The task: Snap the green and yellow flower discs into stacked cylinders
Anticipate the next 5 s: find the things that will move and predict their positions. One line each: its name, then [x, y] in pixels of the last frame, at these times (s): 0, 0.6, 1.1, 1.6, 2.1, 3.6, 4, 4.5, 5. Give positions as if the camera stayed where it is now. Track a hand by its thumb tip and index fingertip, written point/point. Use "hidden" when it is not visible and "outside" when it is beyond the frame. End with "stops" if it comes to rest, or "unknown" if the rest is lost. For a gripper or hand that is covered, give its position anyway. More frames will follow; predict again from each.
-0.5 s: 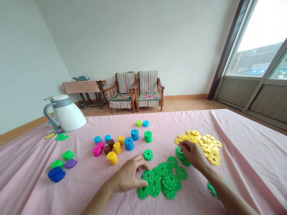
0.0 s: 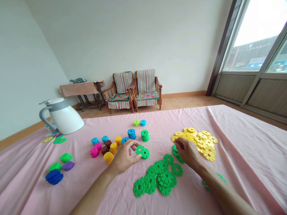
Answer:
green flower disc: [139, 150] [145, 152] [145, 151] [145, 151] hidden hidden hidden hidden hidden
green flower disc: [139, 188] [139, 188] [139, 188] [138, 158] [144, 150] [144, 151] [144, 151] hidden hidden
green flower disc: hidden hidden hidden [145, 184] [145, 184] [144, 176] [142, 164] [144, 150] [145, 150]
left hand: [139, 155]/[140, 147] [145, 156]/[145, 148] [141, 202]/[143, 182] [140, 166]/[139, 156] [149, 157]/[147, 148] [145, 191]/[148, 172] [143, 173]/[146, 164] [147, 156]/[146, 148] [148, 168]/[145, 160]

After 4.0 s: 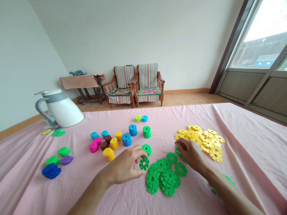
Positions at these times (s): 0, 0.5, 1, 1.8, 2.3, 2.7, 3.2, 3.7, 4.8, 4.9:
green flower disc: [144, 163] [146, 148] [147, 148] [147, 148] hidden hidden hidden hidden hidden hidden
green flower disc: [153, 179] [153, 179] [153, 179] [151, 167] [146, 148] [146, 148] [146, 148] [146, 148] [146, 148] hidden
green flower disc: hidden hidden hidden hidden [155, 174] [155, 174] [155, 174] [155, 173] [152, 173] [147, 157]
left hand: [145, 172]/[148, 162] [149, 154]/[148, 145] [150, 167]/[147, 158] [149, 177]/[151, 164] [145, 153]/[145, 144] [146, 153]/[146, 146] [155, 189]/[156, 171] [156, 188]/[155, 170] [152, 184]/[152, 167] [149, 167]/[148, 155]

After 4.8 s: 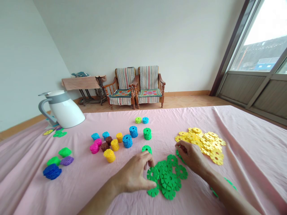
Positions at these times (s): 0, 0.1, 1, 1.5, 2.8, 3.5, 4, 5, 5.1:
green flower disc: [153, 174] [147, 159] [147, 150] [147, 149] hidden hidden hidden hidden hidden
green flower disc: hidden [158, 171] [158, 171] [158, 171] [147, 149] [147, 148] [147, 148] hidden hidden
green flower disc: hidden hidden hidden hidden [161, 167] [161, 168] [159, 164] [147, 148] [147, 148]
left hand: [152, 185]/[153, 168] [149, 169]/[149, 157] [149, 155]/[148, 148] [159, 183]/[160, 169] [147, 154]/[149, 146] [158, 172]/[166, 163] [159, 171]/[166, 158] [155, 185]/[154, 173] [155, 200]/[156, 183]

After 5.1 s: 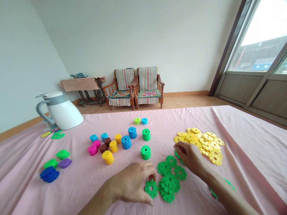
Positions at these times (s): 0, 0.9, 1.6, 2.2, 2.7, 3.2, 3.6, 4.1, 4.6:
green flower disc: [151, 189] [144, 161] [145, 149] [146, 149] [146, 149] [146, 149] [146, 149] [146, 149] hidden
green flower disc: hidden [169, 181] [169, 181] [169, 181] [166, 180] [155, 165] [140, 145] [139, 144] [145, 149]
bunch of green flower discs: [229, 184] [229, 184] [229, 184] [229, 184] [229, 184] [229, 184] [196, 179] [185, 179] [185, 179]
small cluster of green flower discs: hidden hidden hidden hidden [182, 156] [182, 156] [182, 156] [178, 154] [186, 165]
left hand: [154, 202]/[155, 185] [142, 169]/[147, 160] [146, 154]/[147, 144] [170, 198]/[171, 175] [169, 195]/[173, 176] [155, 173]/[160, 162] [141, 149]/[142, 140] [139, 149]/[141, 140] [145, 153]/[149, 144]
right hand: [177, 148]/[175, 152] [177, 149]/[175, 153] [177, 149]/[175, 153] [177, 149]/[174, 152] [179, 143]/[177, 143] [219, 186]/[210, 169] [197, 184]/[189, 169] [186, 155]/[179, 157] [184, 150]/[178, 150]

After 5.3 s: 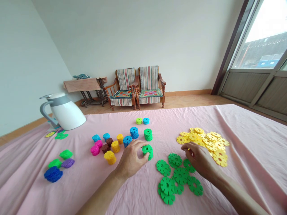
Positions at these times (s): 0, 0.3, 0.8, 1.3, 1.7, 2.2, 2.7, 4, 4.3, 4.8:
green flower disc: [162, 167] [162, 167] [162, 167] [165, 170] [164, 170] [147, 149] [147, 149] [147, 148] hidden hidden
green flower disc: [165, 171] [165, 171] [165, 171] [165, 171] [165, 171] [165, 171] [165, 171] [160, 167] [147, 149] [147, 149]
left hand: [147, 154]/[151, 145] [148, 153]/[151, 145] [163, 176]/[165, 167] [169, 185]/[167, 169] [166, 183]/[164, 171] [149, 155]/[147, 145] [148, 154]/[146, 145] [160, 174]/[158, 162] [147, 153]/[146, 145] [149, 156]/[150, 149]

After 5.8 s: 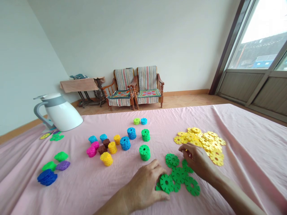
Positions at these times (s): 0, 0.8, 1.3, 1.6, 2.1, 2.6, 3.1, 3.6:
green flower disc: [166, 183] [144, 149] stops
left hand: [170, 206]/[171, 178] [146, 154]/[145, 145] [143, 151]/[138, 148] [141, 149]/[134, 159] [142, 151]/[137, 161] [136, 153]/[139, 154] [136, 158]/[139, 161] [136, 158]/[139, 162]
right hand: [185, 152]/[180, 153] [185, 152]/[180, 154] [184, 150]/[177, 149] [168, 157]/[161, 159] [158, 157]/[151, 158] [161, 152]/[153, 151] [159, 152]/[154, 155] [156, 151]/[153, 155]

